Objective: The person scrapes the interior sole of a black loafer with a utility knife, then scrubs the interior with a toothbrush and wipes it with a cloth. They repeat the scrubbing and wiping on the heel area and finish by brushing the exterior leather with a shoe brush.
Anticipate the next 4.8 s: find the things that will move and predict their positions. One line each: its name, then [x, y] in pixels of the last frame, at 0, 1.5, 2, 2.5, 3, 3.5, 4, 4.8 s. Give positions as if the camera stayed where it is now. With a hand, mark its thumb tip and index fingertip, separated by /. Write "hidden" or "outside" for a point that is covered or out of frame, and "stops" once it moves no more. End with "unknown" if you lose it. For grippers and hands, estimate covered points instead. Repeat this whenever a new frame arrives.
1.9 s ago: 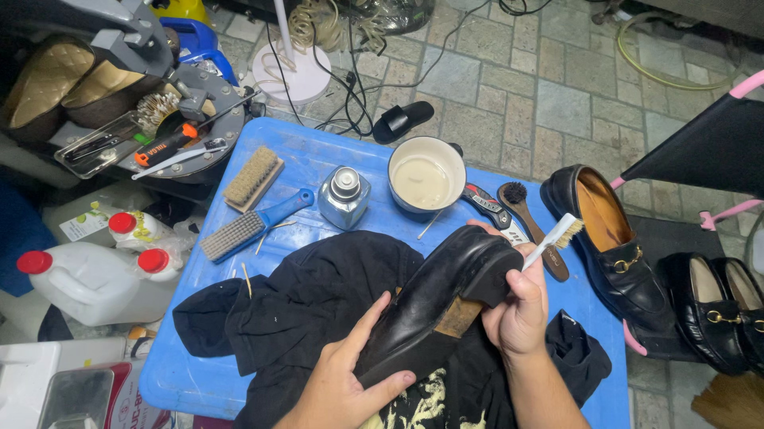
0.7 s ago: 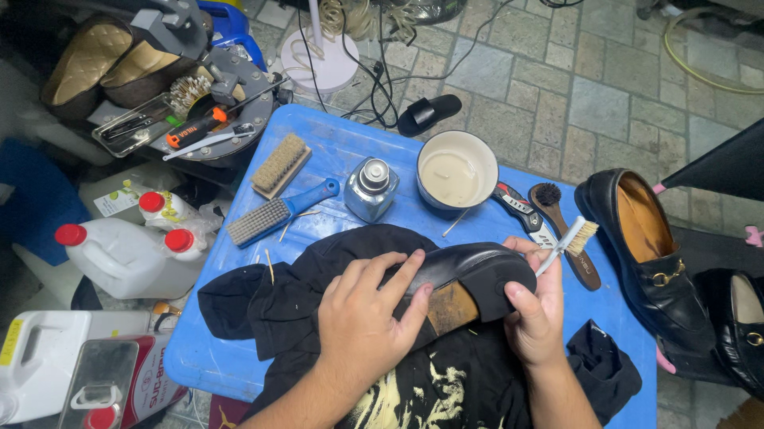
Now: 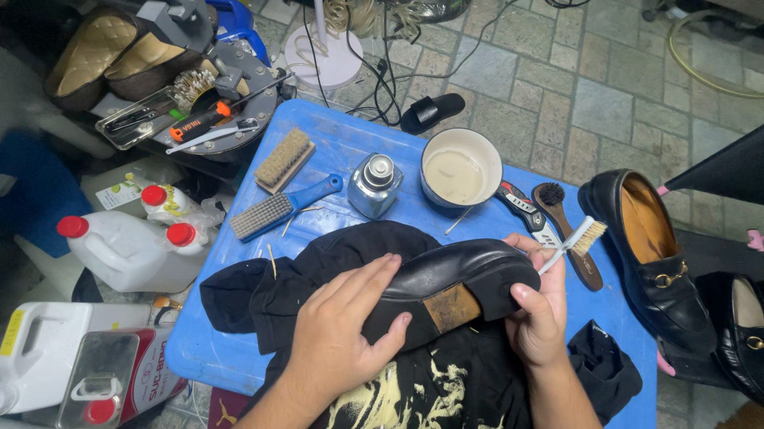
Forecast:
black leather loafer with gold buckle: [436, 292] [441, 291] [441, 284] [433, 284] [385, 313] [383, 330] [398, 341] [411, 355]
white toothbrush: [561, 253] [556, 246] [556, 249] [543, 263] [518, 277] [577, 263] [547, 300] [549, 305]
dark wooden-handled shoe brush: [567, 232] [567, 232] [567, 232] [567, 232] [567, 232] [567, 232] [567, 232] [555, 218]
left hand: [405, 318]/[395, 258] [350, 360]/[332, 255] [347, 351]/[345, 274] [335, 329]/[338, 277] [303, 315]/[296, 265] [331, 356]/[311, 276] [386, 352]/[351, 291] [393, 361]/[454, 341]
right hand: [520, 286]/[524, 251] [560, 257]/[546, 256] [565, 261]/[551, 259] [546, 259]/[551, 257] [506, 275]/[530, 274] [578, 259]/[589, 249] [543, 298]/[542, 278] [558, 250]/[568, 228]

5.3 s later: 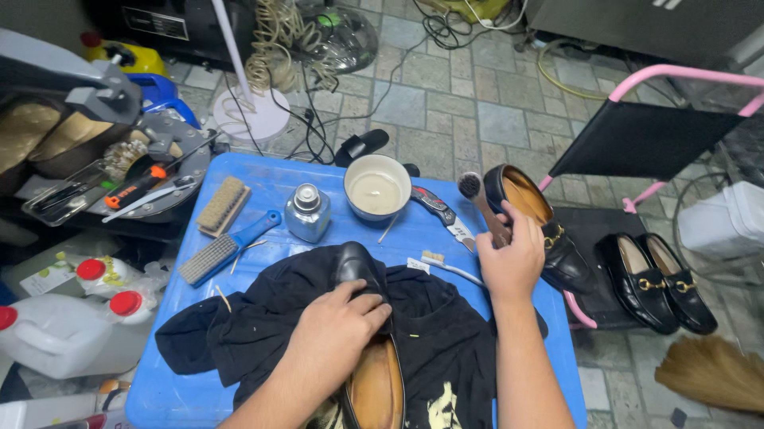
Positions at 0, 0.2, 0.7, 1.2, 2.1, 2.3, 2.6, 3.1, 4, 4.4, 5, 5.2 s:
black leather loafer with gold buckle: [368, 346] [357, 366] [359, 331] [353, 329] [346, 321] [350, 318] [348, 315] [350, 315] [351, 318] [341, 278] stops
dark wooden-handled shoe brush: [487, 212] [492, 222] [459, 212] [411, 195] [463, 289] [461, 308] [438, 327] [403, 352] [491, 299] [485, 315] [509, 216] [504, 218]
black T-shirt with yellow print: [403, 352] [403, 352] [403, 352] [403, 352] [403, 352] [403, 352] [403, 352] [403, 352] [403, 352] [367, 364] [386, 356] [388, 356]
left hand: [364, 330]/[383, 307] [359, 347]/[396, 344] [341, 371]/[350, 367] [356, 332]/[385, 307] [350, 290]/[382, 282] [346, 284]/[378, 275] [344, 282]/[378, 271] [347, 283]/[378, 271] [354, 283]/[376, 262] [357, 311]/[354, 283] [302, 306]/[284, 271] [294, 321]/[280, 290]
right hand: [490, 234]/[503, 205] [486, 240]/[492, 221] [463, 235]/[472, 213] [418, 209]/[419, 189] [468, 312]/[469, 284] [463, 331]/[471, 306] [444, 344]/[451, 318] [420, 358]/[425, 332] [481, 317]/[497, 310] [462, 335]/[493, 326] [492, 244]/[504, 240] [488, 240]/[499, 235]

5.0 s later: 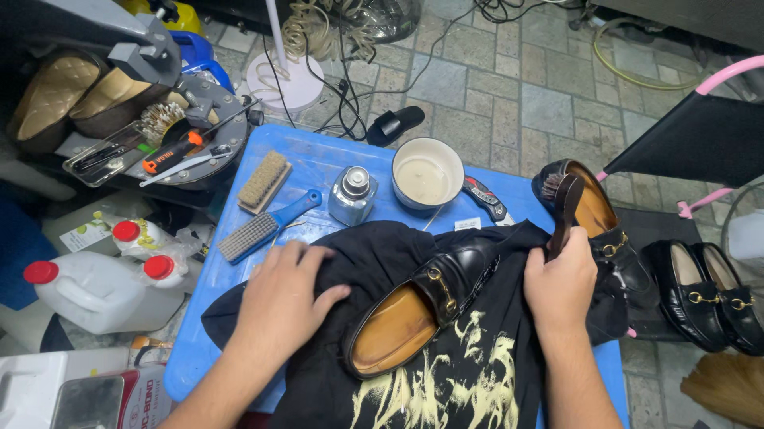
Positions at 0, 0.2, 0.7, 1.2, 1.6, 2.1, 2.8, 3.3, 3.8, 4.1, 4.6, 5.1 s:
black leather loafer with gold buckle: [421, 307] [421, 307] [421, 307] [421, 307] [421, 307] [421, 307] [421, 307] [405, 283] [416, 261] [407, 264] [395, 269] [393, 269]
dark wooden-handled shoe brush: [563, 219] [558, 220] [558, 325] [643, 389] [710, 382] [615, 386] [641, 358] [474, 201] [489, 190] [492, 278] [449, 306] [475, 287]
black T-shirt with yellow print: [424, 352] [425, 352] [413, 324] [418, 327] [420, 329] [412, 331] stops
left hand: [342, 293]/[326, 255] [331, 306]/[318, 273] [276, 292]/[257, 268] [260, 396]/[256, 373] [231, 346]/[231, 331] [252, 418]/[231, 409] [200, 396]/[162, 387] [402, 301]/[382, 291] [409, 264]/[374, 259] [406, 258]/[405, 252] [397, 240]/[400, 241] [394, 237]/[403, 236]
right hand: [540, 246]/[555, 244] [536, 242]/[550, 238] [515, 353]/[562, 344] [556, 378]/[588, 397] [615, 344]/[655, 377] [572, 375]/[596, 370] [598, 381]/[625, 375] [491, 224]/[499, 207] [497, 216]/[502, 202] [491, 295]/[501, 273] [462, 310]/[468, 289] [469, 306]/[476, 287]

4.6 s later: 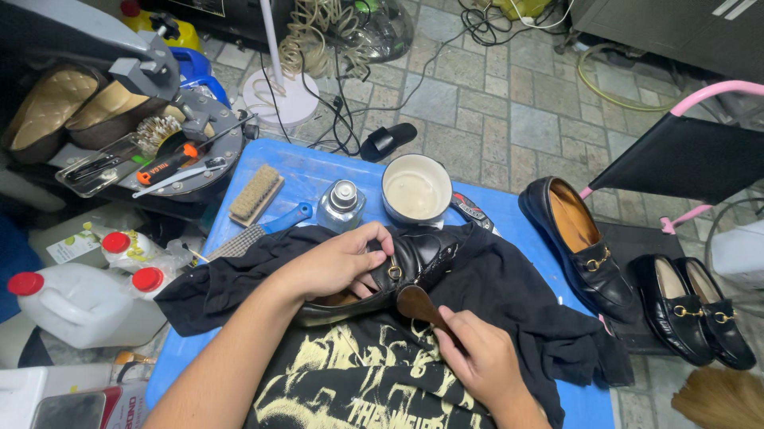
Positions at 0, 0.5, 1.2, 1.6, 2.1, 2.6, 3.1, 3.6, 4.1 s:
black leather loafer with gold buckle: [380, 280] [380, 278] [386, 282] [386, 283] [379, 294] [376, 297] [387, 303] [387, 306] [391, 301]
dark wooden-handled shoe brush: [436, 318] [462, 300] [434, 303] [479, 287] [433, 328] [482, 297] [453, 323] [460, 315] [478, 296]
left hand: [385, 254]/[389, 255] [383, 250]/[392, 250] [396, 266]/[393, 252] [401, 272]/[403, 253] [386, 258]/[390, 257] [390, 260]/[391, 261] [402, 287]/[383, 286] [396, 294]/[382, 290] [401, 287]/[400, 277]
right hand: [448, 322]/[454, 301] [457, 319]/[463, 299] [450, 310]/[458, 288] [469, 313]/[479, 294] [444, 335]/[452, 313] [473, 317]/[484, 299] [460, 333]/[470, 310] [467, 324]/[462, 302] [483, 314]/[487, 292]

